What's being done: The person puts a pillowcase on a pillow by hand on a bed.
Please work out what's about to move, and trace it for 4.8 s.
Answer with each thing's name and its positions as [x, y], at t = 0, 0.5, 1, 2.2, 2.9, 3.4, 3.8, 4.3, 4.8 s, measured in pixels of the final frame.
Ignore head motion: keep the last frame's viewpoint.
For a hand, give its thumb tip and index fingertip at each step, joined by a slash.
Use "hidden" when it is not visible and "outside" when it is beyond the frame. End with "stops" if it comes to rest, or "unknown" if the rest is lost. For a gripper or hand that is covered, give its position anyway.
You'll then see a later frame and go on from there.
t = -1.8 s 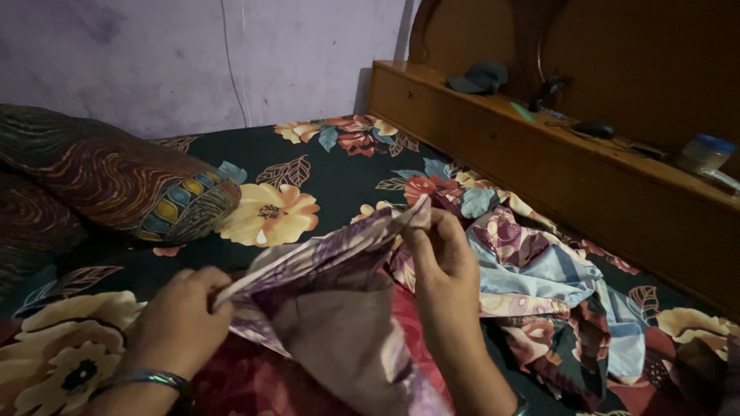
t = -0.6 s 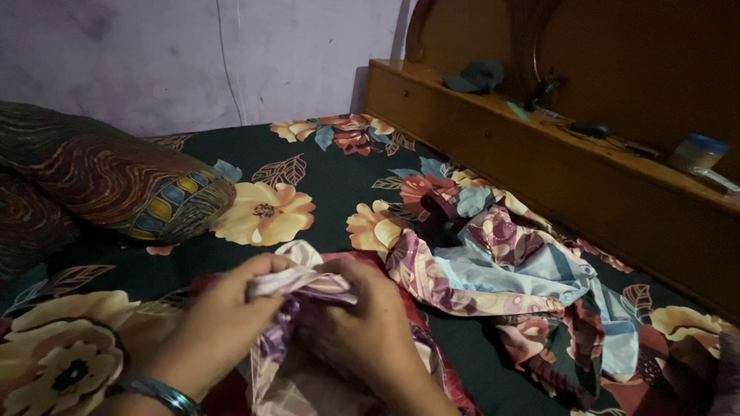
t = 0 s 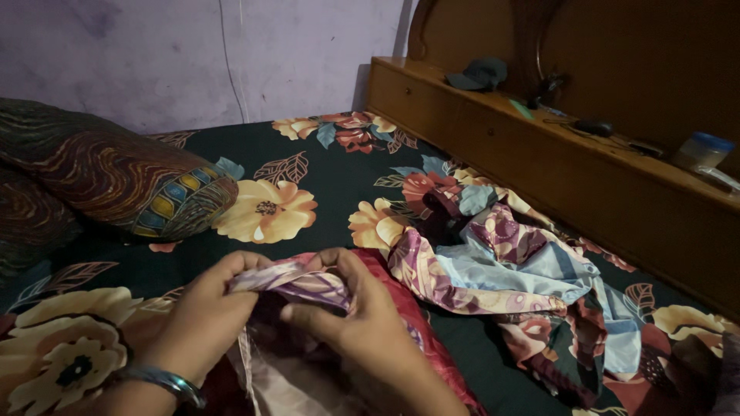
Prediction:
cream and purple patterned pillowcase: [289, 329] [305, 328] [282, 324] [302, 244] [256, 158] [235, 159] [279, 218] [297, 290] [300, 286]
left hand: [261, 296]/[276, 275] [298, 271]/[316, 292] [241, 235]/[262, 259] [226, 313]/[226, 307] outside outside [145, 184]/[144, 205] [257, 333]/[260, 300] [264, 332]/[278, 300]
right hand: [296, 307]/[309, 274] [327, 300]/[323, 268] [276, 315]/[291, 265] [379, 124]/[371, 102] [467, 137]/[461, 134] [457, 113]/[436, 117] [447, 208]/[432, 209] [343, 303]/[349, 265] [344, 347]/[339, 295]

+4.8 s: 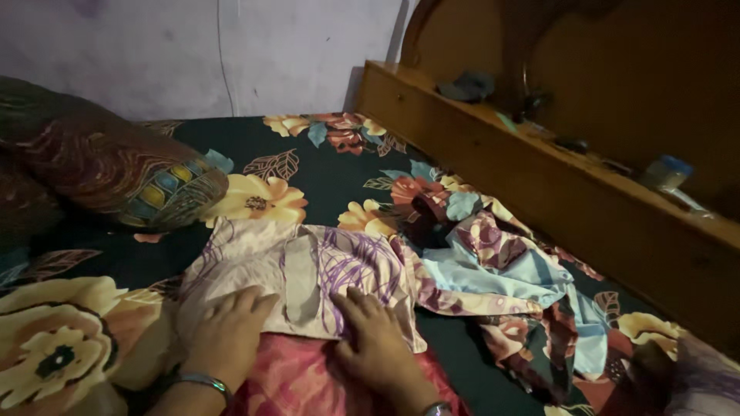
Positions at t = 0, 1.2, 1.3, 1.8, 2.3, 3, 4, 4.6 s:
cream and purple patterned pillowcase: [298, 283] [254, 290] [252, 286] [254, 294] [245, 281] [266, 296] [288, 274] [274, 252]
red satin pillow: [306, 376] [306, 376] [306, 376] [356, 364] [355, 334] [429, 309] stops
left hand: [261, 326]/[275, 295] [300, 344]/[286, 299] [300, 345]/[287, 299] [322, 358]/[301, 305] [263, 329]/[273, 291] [287, 347]/[305, 332] [245, 247]/[252, 253] [217, 220]/[233, 219]
right hand: [339, 343]/[335, 293] [329, 326]/[341, 287] [326, 322]/[340, 284] [374, 306]/[400, 309] [363, 288]/[391, 267] [349, 336]/[328, 307] [403, 238]/[386, 236] [355, 283]/[333, 288]

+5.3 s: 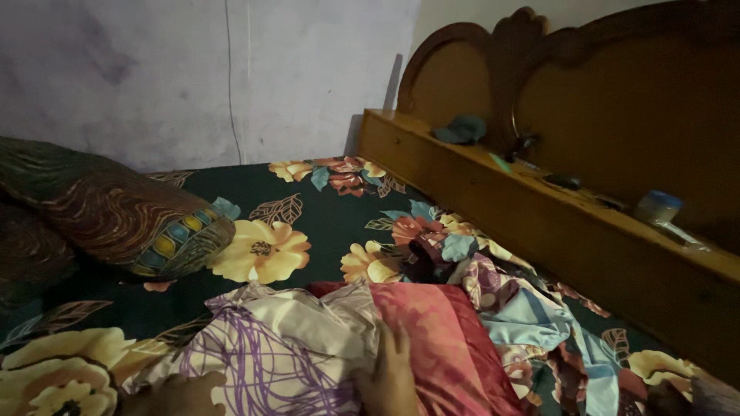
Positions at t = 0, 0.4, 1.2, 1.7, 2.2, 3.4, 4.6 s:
cream and purple patterned pillowcase: [277, 352] [279, 350] [229, 347] [216, 342] [221, 345] [215, 350] [200, 357]
red satin pillow: [425, 352] [425, 352] [425, 352] [396, 362] [401, 370] [383, 370] [372, 366]
left hand: outside/[224, 402] [219, 339]/[219, 316] outside/[271, 398] [244, 369]/[248, 362] [256, 371]/[251, 385] [248, 415]/[253, 391] [243, 409]/[242, 385]
right hand: [357, 370]/[374, 326] [329, 349]/[325, 299] outside/[299, 377] outside/[331, 338] [313, 378]/[336, 350] [323, 335]/[321, 317] outside/[299, 369]

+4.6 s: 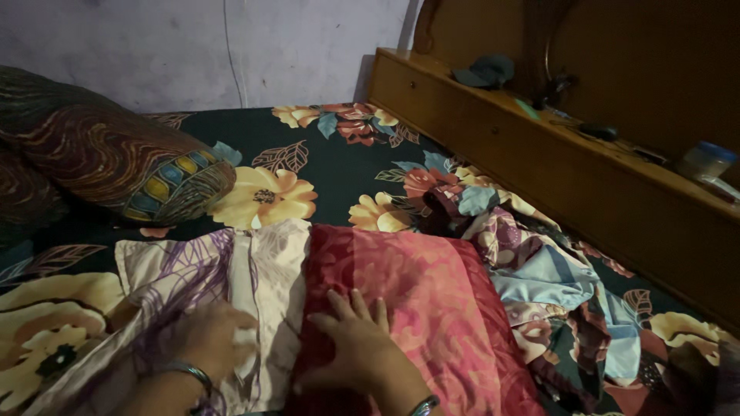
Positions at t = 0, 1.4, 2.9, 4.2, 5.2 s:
cream and purple patterned pillowcase: [208, 298] [189, 297] [157, 321] [371, 236] [334, 295]
red satin pillow: [405, 318] [366, 331] [360, 334] [404, 334] [456, 339]
left hand: [254, 352]/[253, 329] [234, 332]/[245, 317] [249, 288]/[246, 279] [328, 320]/[331, 281] [402, 360]/[412, 317]
right hand: [305, 387]/[313, 316] [306, 319]/[321, 283] [299, 324]/[324, 269] [431, 240]/[454, 231] [394, 260]/[429, 222]

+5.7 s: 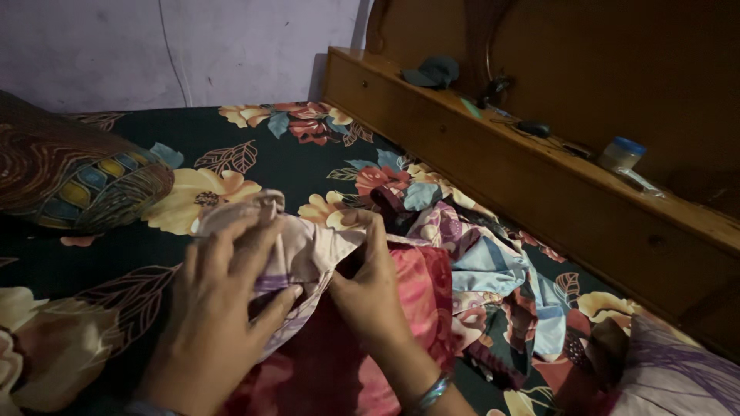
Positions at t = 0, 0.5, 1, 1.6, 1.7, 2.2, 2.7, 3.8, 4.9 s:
cream and purple patterned pillowcase: [283, 263] [282, 258] [286, 271] [236, 253] [232, 255] [239, 284] [233, 284] [255, 254] [237, 256]
red satin pillow: [347, 341] [341, 345] [335, 344] [341, 351] [336, 353] [330, 348] [323, 350] [326, 343] [318, 331]
left hand: [294, 296]/[272, 218] [288, 299]/[282, 222] [303, 278]/[291, 234] [321, 303]/[298, 260] [299, 315]/[296, 262] [258, 358]/[270, 304] [173, 353]/[167, 324] [200, 320]/[208, 314] [163, 326]/[160, 329]
right hand: [311, 261]/[340, 221] [296, 265]/[314, 223] [283, 285]/[302, 221] [301, 298]/[294, 238] [302, 296]/[292, 234] [311, 290]/[323, 258] outside/[227, 338] [280, 297]/[275, 280] [239, 358]/[251, 290]

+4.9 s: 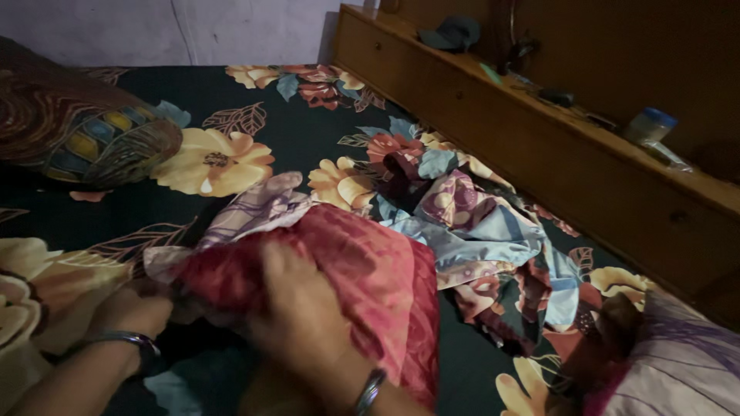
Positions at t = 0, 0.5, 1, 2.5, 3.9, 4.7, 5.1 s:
cream and purple patterned pillowcase: [243, 220] [248, 175] [254, 202] [211, 247] [164, 188] [115, 222] [148, 235]
red satin pillow: [330, 295] [327, 281] [343, 289] [322, 297] [296, 343] [337, 355] [339, 360]
left hand: [169, 286]/[166, 290] [211, 204]/[205, 190] [273, 263]/[283, 231] [258, 303]/[248, 272] [181, 207]/[166, 151] [263, 260]/[260, 214] [257, 282]/[254, 237]
right hand: [248, 319]/[261, 250] [276, 266]/[270, 213] [265, 266]/[302, 247] [287, 237]/[314, 201] [225, 324]/[235, 214] [258, 252]/[305, 222] [276, 259]/[275, 228]

